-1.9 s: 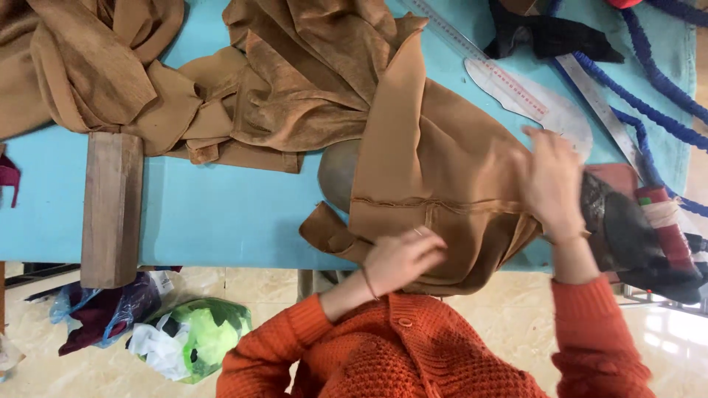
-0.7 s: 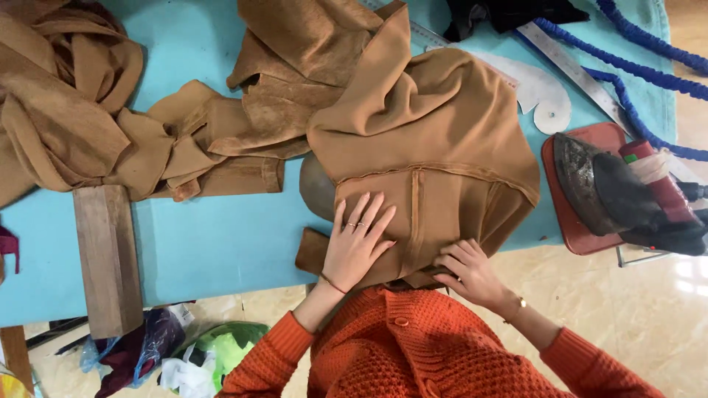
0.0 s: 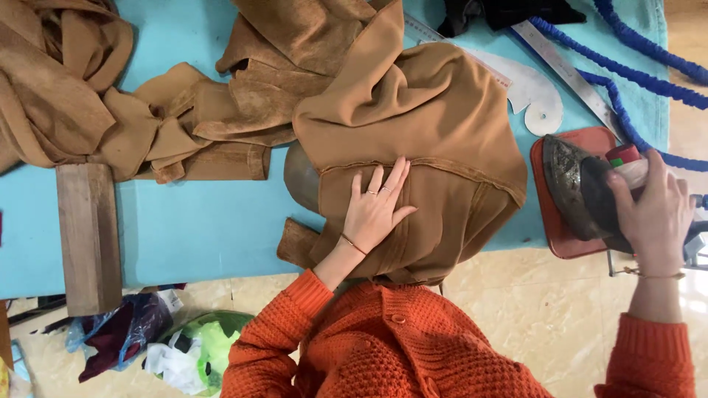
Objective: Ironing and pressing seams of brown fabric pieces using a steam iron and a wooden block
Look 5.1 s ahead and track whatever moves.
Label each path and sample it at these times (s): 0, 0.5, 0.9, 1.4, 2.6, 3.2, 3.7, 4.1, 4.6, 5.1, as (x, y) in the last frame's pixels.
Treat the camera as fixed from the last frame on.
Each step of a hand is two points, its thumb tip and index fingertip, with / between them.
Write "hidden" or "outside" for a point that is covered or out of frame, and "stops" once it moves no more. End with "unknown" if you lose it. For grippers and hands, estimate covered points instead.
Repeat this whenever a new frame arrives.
steam iron: (603, 193) (599, 203) (507, 204) (439, 196) (319, 199) (428, 201) (334, 186) (418, 190) (469, 198) (373, 190)
left hand: (415, 206)/(405, 163) (418, 201)/(407, 167) (418, 201)/(407, 167) (372, 183)/(352, 167) (134, 191)/(88, 185) (119, 231)/(58, 250) (121, 231)/(60, 247) (120, 232)/(61, 249) (118, 230)/(60, 249) (116, 230)/(54, 240)
right hand: (615, 176)/(649, 150) (619, 170)/(626, 148) (511, 181)/(514, 161) (441, 189)/(450, 156) (340, 195)/(353, 166) (452, 191)/(474, 175) (317, 195)/(343, 173) (406, 193)/(423, 158) (470, 192)/(487, 178) (338, 195)/(364, 173)

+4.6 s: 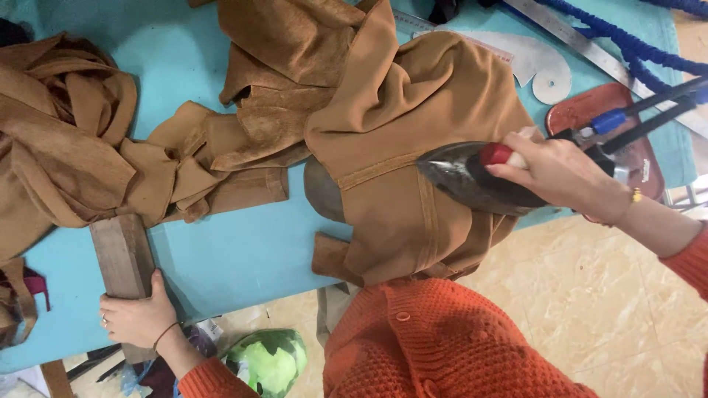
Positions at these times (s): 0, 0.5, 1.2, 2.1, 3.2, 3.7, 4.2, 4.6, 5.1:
steam iron: (498, 179) (410, 182) (527, 214) (623, 147) (603, 152) stops
wooden block: (127, 282) (127, 281) (363, 182) (260, 227) (146, 293) stops
large seamed brown fabric panel: (409, 133) (409, 133) (409, 133) (409, 133) (439, 121) (280, 36) (345, 123) (351, 124) (363, 126)
left hand: (156, 270)/(108, 297) (155, 270)/(101, 290) (383, 210)/(348, 161) (284, 244)/(236, 220) (358, 241)/(351, 241) unknown
right hand: (493, 172)/(508, 155) (364, 199)/(386, 173) (523, 197)/(525, 181) (619, 117)/(643, 84) outside/(443, 1) outside (506, 41)/(489, 31) (480, 130)/(475, 127) (487, 128)/(481, 122)

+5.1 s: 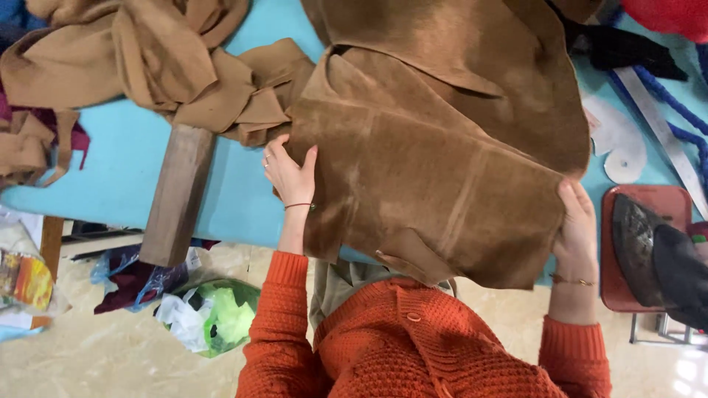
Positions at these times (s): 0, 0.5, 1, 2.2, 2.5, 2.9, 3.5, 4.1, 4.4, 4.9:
large seamed brown fabric panel: (437, 133) (430, 139) (359, 104) outside (82, 45) (98, 40) (39, 81) outside stops
small brown fabric piece with cuff: (260, 97) (260, 97) (260, 97) (260, 97) (282, 105) (294, 105) (383, 106) (225, 136) (259, 121) (189, 120)
left hand: (314, 149)/(290, 141) (286, 221)/(303, 198) (315, 186)/(315, 168) outside (59, 138)/(23, 114) (192, 108)/(143, 57) unknown
right hand: (559, 182)/(554, 174) (544, 181)/(538, 178) (292, 242)/(296, 207) unknown

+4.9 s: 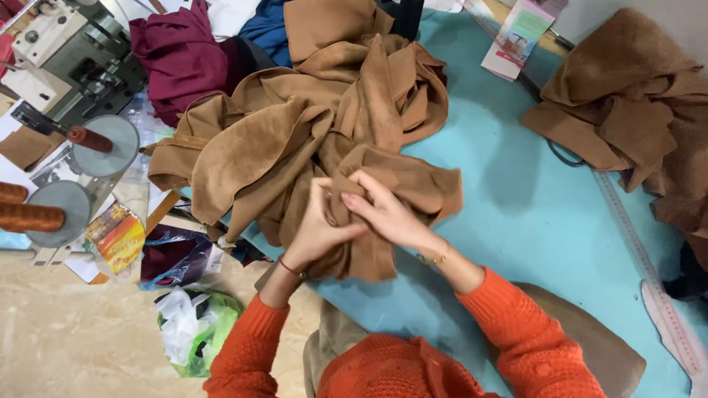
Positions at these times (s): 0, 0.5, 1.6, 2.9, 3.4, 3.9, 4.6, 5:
small brown fabric piece with cuff: (382, 205) (252, 142) (229, 157) (229, 157) (229, 157) (229, 157) hidden hidden
long brown panel with white strip: (348, 50) (373, 80) (466, 222) (501, 250) (643, 270) (659, 276) (602, 287) (596, 280)
long plain brown fabric piece: hidden hidden (336, 138) (336, 138) (336, 138) (434, 241) (500, 202) (424, 176)
left hand: (363, 233)/(335, 192) (233, 148)/(183, 141) (399, 220)/(396, 194) (598, 348)/(578, 345) (526, 207)/(531, 205) (557, 297)/(553, 260) (612, 224)/(547, 180) (593, 326)/(651, 310)
right hand: (345, 197)/(340, 186) (379, 143)/(383, 142) outside (551, 348)/(608, 329) outside outside outside outside

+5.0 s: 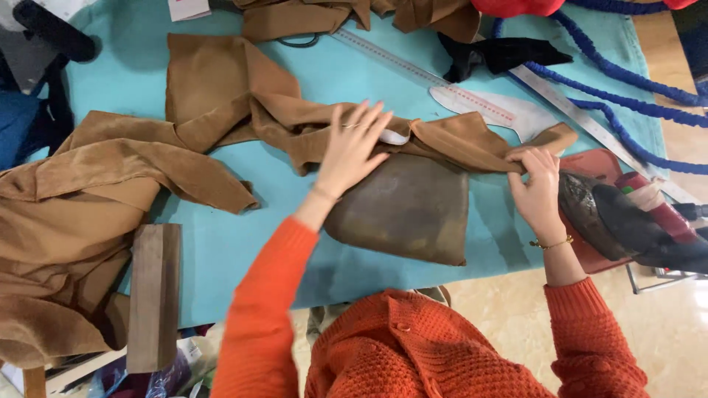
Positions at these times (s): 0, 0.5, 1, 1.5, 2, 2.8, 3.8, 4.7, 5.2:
dark tailor's pressing ham: (404, 208) (404, 208) hidden hidden hidden (473, 216) (412, 201) hidden hidden
long brown panel with white strip: (332, 127) (356, 89) (341, 199) (340, 200) (327, 207) (314, 253) (316, 274) (366, 185) (369, 185)
left hand: (387, 156)/(393, 113) (302, 38)/(323, 31) (309, 262)/(307, 258) (392, 194)/(393, 176) (378, 169)/(371, 170) (334, 277)/(317, 282) (311, 305)/(329, 281) (358, 135)/(358, 106) (349, 194)/(336, 194)
right hand: (514, 171)/(507, 162) (542, 97)/(545, 87) (488, 250)/(489, 247) (479, 185)/(482, 167) (426, 145)/(416, 139) (512, 232)/(509, 236) (498, 395)/(494, 350) (486, 163)/(492, 152) (496, 200)/(500, 189)

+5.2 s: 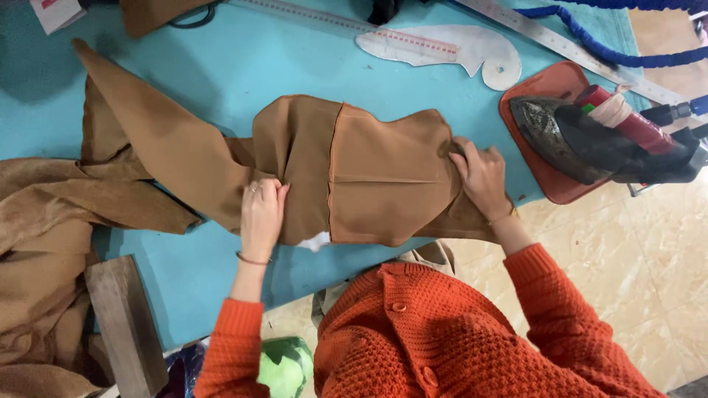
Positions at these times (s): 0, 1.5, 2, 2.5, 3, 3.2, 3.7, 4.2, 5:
steam iron: (589, 138) (581, 150) (513, 203) (455, 202) (423, 205) (405, 201) (469, 219) (527, 246) (404, 203)
long brown panel with white strip: (310, 171) (309, 175) (307, 172) (296, 179) (297, 175) (298, 174) (302, 173) (304, 172) (298, 178)
left hand: (291, 186)/(278, 189) (438, 203)/(439, 170) (438, 209)/(431, 148) (296, 180)/(287, 158) (292, 179)/(284, 169) (293, 180)/(284, 169) (288, 179)/(283, 169) stops
right hand: (451, 154)/(454, 140) (586, 127)/(599, 109) (515, 195)/(534, 179) (433, 204)/(457, 176) (393, 202)/(422, 184) (367, 202)/(398, 180) (453, 215)/(483, 192) (516, 232)/(552, 224) (372, 196)/(395, 174)

